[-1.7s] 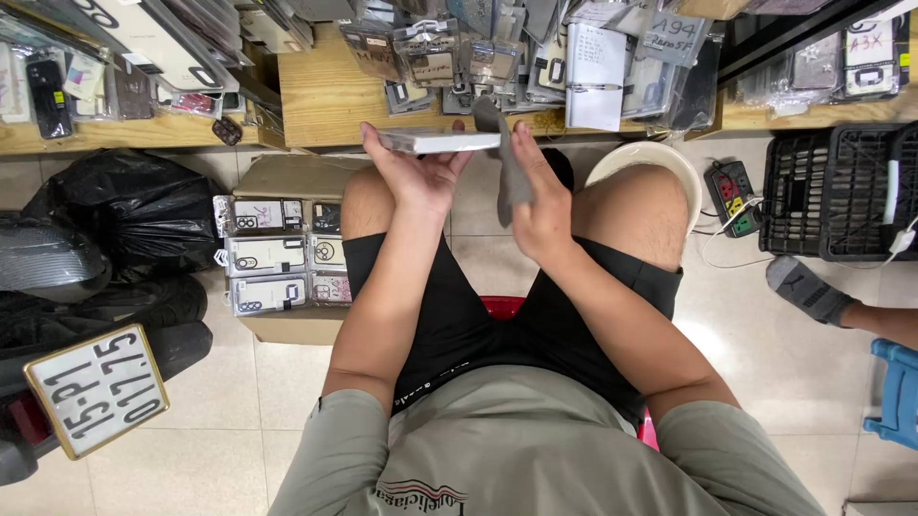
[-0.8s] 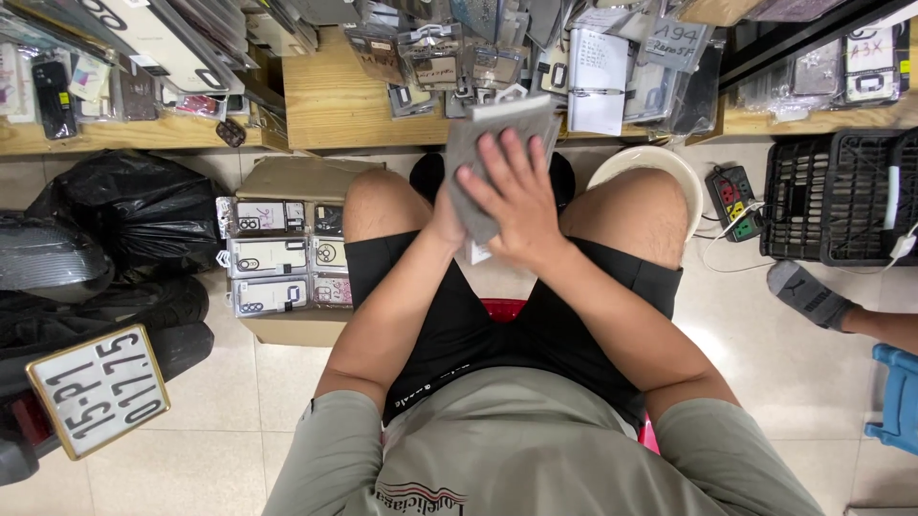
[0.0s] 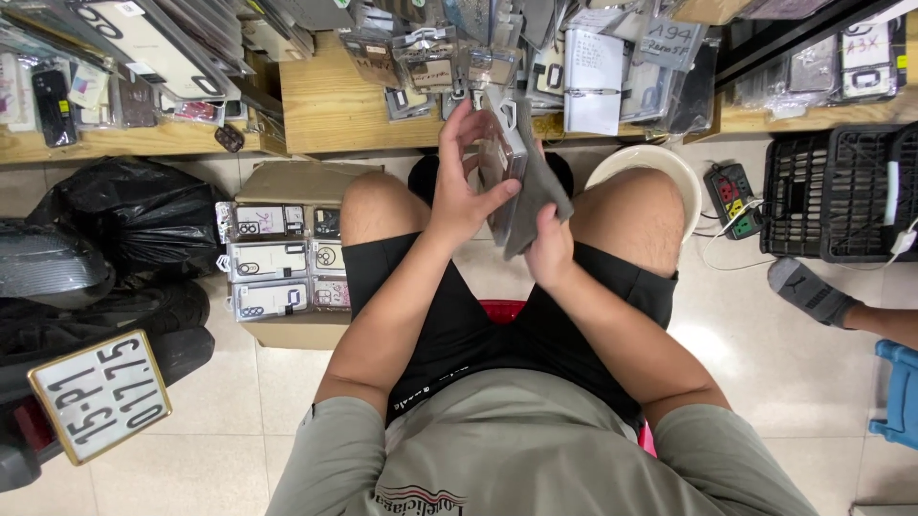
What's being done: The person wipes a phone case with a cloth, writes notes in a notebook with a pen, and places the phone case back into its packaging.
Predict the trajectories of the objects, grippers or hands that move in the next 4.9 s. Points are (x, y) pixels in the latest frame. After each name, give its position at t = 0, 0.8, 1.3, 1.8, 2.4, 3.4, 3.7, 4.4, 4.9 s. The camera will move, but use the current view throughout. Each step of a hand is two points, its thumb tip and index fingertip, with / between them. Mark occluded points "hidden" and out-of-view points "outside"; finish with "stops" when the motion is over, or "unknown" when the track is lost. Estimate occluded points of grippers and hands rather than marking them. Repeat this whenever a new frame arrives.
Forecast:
clear packaged phone case with gold trim: (501, 169) (489, 139) (520, 173) (473, 158) (433, 143) (437, 171) (473, 185) (480, 203) (482, 183)
grey cleaning cloth: (536, 186) (541, 173) (550, 151) (519, 169) (536, 165) (543, 149) (559, 116) (498, 151) (553, 146)
left hand: (523, 186)/(463, 100) (516, 170)/(451, 96) (538, 190)/(487, 109) (465, 128)/(413, 97) (365, 105)/(397, 89) (374, 129)/(456, 102) (427, 130)/(498, 124) (456, 137)/(504, 130) (452, 131)/(463, 101)
right hand: (551, 190)/(529, 168) (572, 155)/(525, 141) (569, 148)/(529, 131) (514, 172)/(499, 206) (557, 145)/(541, 139) (588, 132)/(561, 139) (578, 157)/(569, 186) (471, 205)/(471, 141) (552, 162)/(559, 150)

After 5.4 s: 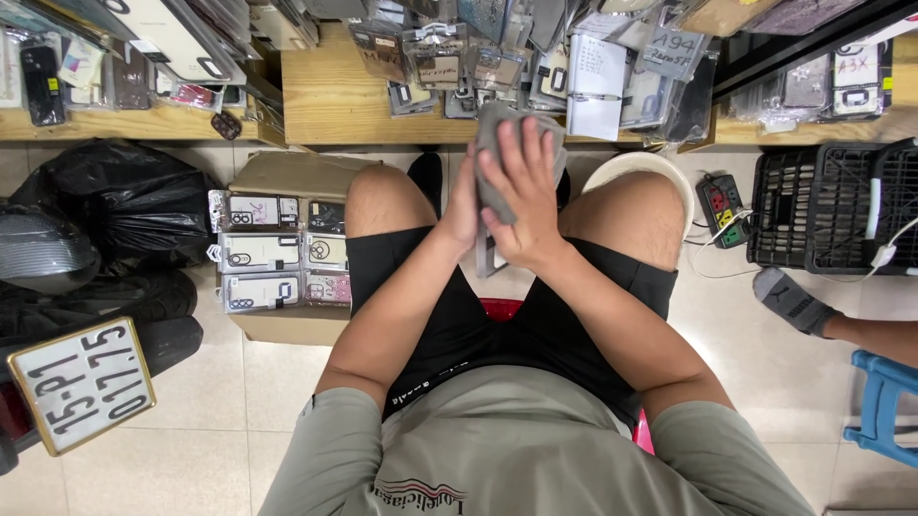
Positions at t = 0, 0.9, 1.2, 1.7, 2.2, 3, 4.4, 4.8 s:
clear packaged phone case with gold trim: (486, 201) (407, 136) (391, 140) (400, 147) (434, 155) (445, 171) (204, 251) (257, 243)
grey cleaning cloth: (505, 151) (472, 216) (549, 159) (567, 54) (559, 53) (550, 56) stops
left hand: (476, 129)/(514, 116) (337, 102)/(402, 80) (320, 109)/(378, 87) (336, 105)/(401, 85) (373, 108)/(449, 85) (372, 124)/(477, 104) (213, 268)/(209, 264) (244, 262)/(243, 258)
right hand: (480, 210)/(478, 153) (484, 257)/(450, 216) (589, 130)/(578, 119) (594, 23)/(597, 17) (589, 27)/(589, 25) (596, 26)/(605, 27) (628, 173)/(631, 163) (622, 162)/(625, 156)

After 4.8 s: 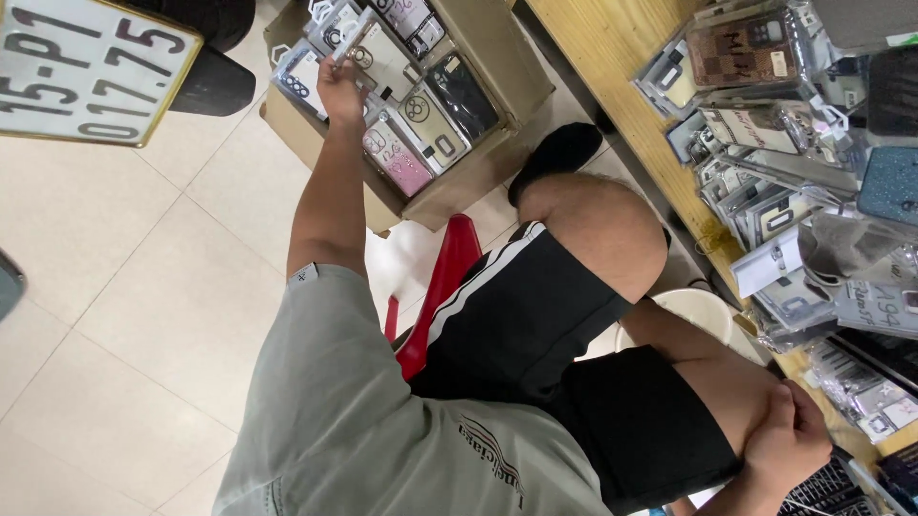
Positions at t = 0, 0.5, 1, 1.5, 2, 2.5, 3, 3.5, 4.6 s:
clear packaged phone case with gold trim: (379, 57) (370, 51) (395, 73) (373, 47) (366, 52) (362, 46) (364, 41) (380, 58) (380, 58)
left hand: (347, 61)/(350, 57) (331, 49)/(322, 30) (401, 103)/(371, 108) (388, 83)/(389, 95) (386, 88)/(376, 99) (379, 86)/(367, 101) (375, 83)/(365, 99) (451, 97)/(406, 74) (443, 119)/(410, 75)

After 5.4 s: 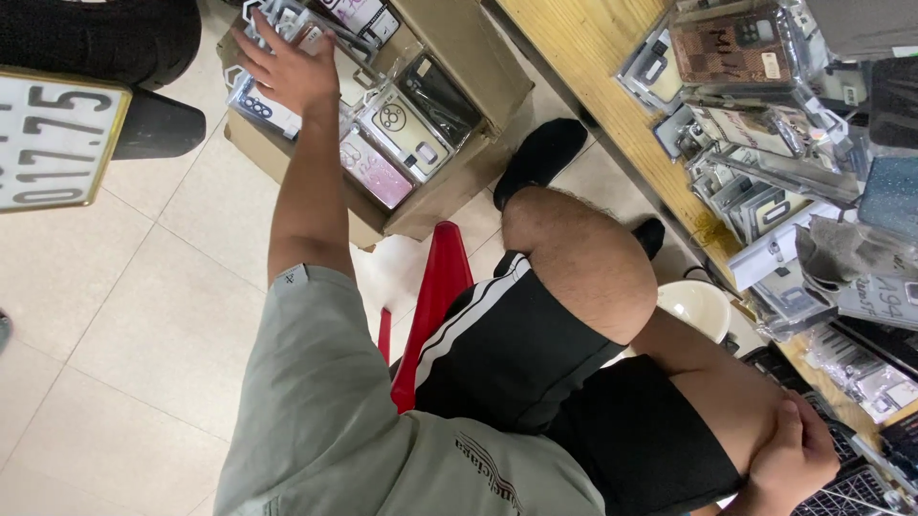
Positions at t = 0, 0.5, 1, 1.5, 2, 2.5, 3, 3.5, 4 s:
white lined notebook: (766, 248) (766, 248) (766, 248) (766, 248) (766, 248) (766, 248) (766, 248) (766, 248) (812, 271)
left hand: (328, 33)/(251, 11) (314, 30)/(270, 5) (312, 32)/(252, 8) (311, 32)/outside (353, 13)/outside (333, 65)/(299, 26) (520, 283)/(530, 251) (639, 288)/(635, 246) (670, 304)/(647, 265)
right hand: (788, 411)/(792, 396) (789, 411)/(788, 398) (788, 410)/(788, 396) (786, 413)/(789, 398) (791, 410)/(789, 396) (776, 404)/(776, 391) (778, 368)/(730, 354) (736, 262)/(769, 250) (756, 278)/(774, 275)

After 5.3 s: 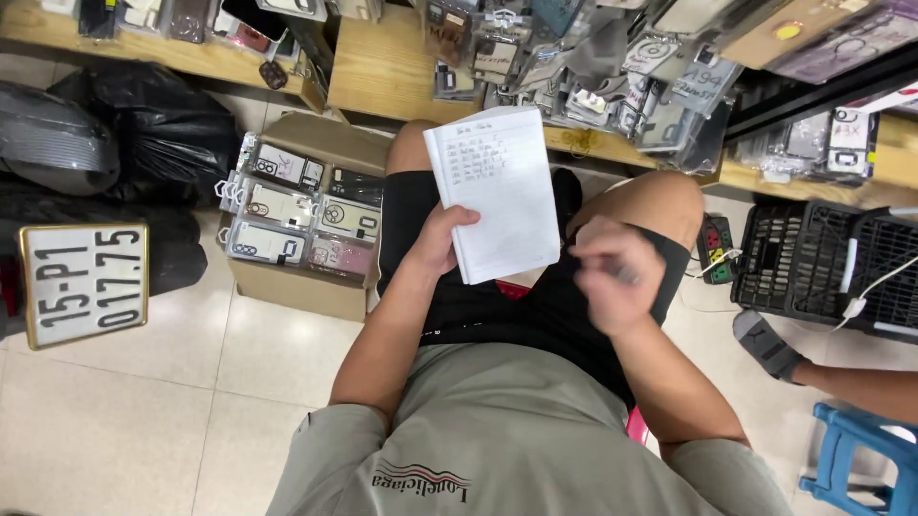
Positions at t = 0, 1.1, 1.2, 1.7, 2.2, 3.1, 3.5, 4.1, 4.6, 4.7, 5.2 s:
white lined notebook: (495, 193) (508, 207) (512, 212) (505, 211) (520, 219) (475, 197) (497, 225) (504, 248) stops
ballpoint pen with grey grip: (614, 267) (603, 282) (613, 290) (566, 215) (581, 196) (588, 226) (619, 260) (628, 284) (626, 295) stops
left hand: (483, 207)/(486, 179) (485, 216)/(512, 201) (485, 212)/(513, 204) (497, 241)/(512, 206) (513, 256)/(525, 254) (445, 201)/(465, 195) (461, 217)/(484, 220) (460, 244)/(493, 232) (460, 252)/(494, 233) stops
right hand: (579, 280)/(573, 251) (696, 238)/(617, 163) (716, 261)/(630, 180) (539, 203)/(543, 182) (556, 189)/(562, 158) (555, 217)/(569, 193) (615, 240)/(567, 215) (553, 236)/(566, 244) (556, 237)/(566, 259) (554, 237)/(564, 257) (552, 237)/(559, 257)

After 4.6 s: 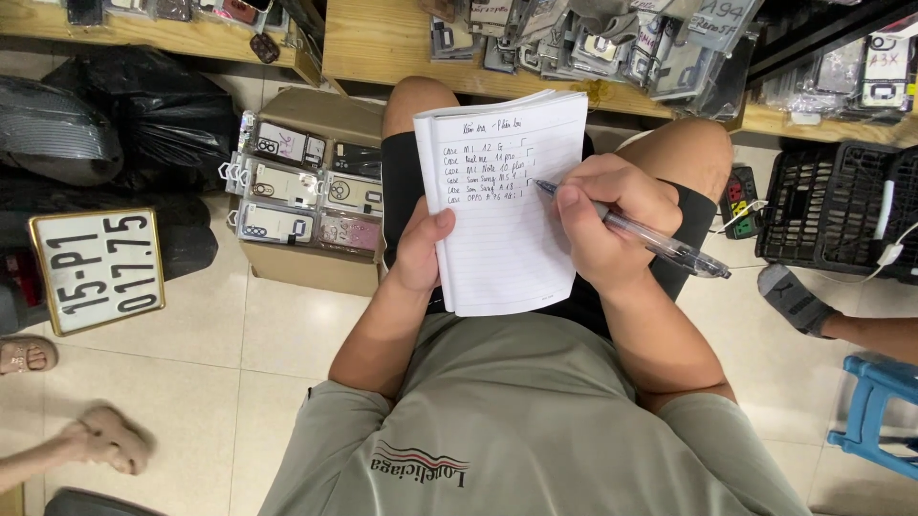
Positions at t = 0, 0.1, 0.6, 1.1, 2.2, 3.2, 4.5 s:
white lined notebook: (503, 202) (503, 202) (500, 201) (501, 202) (507, 161) (759, 54) (653, 63)
ballpoint pen with grey grip: (633, 229) (632, 229) (629, 226) (629, 227) (613, 195) (790, 129) (659, 102)
left hand: (458, 204)/(494, 182) (459, 207)/(494, 186) (457, 207)/(494, 181) (459, 203)/(493, 183) (489, 128)/(484, 131) (528, 147)/(534, 143) (562, 187)/(557, 190)
right hand: (558, 178)/(570, 203) (555, 178)/(568, 201) (553, 178)/(563, 201) (548, 176)/(568, 208) (595, 157)/(598, 155) (765, 85)/(771, 77) (658, 95)/(677, 96)

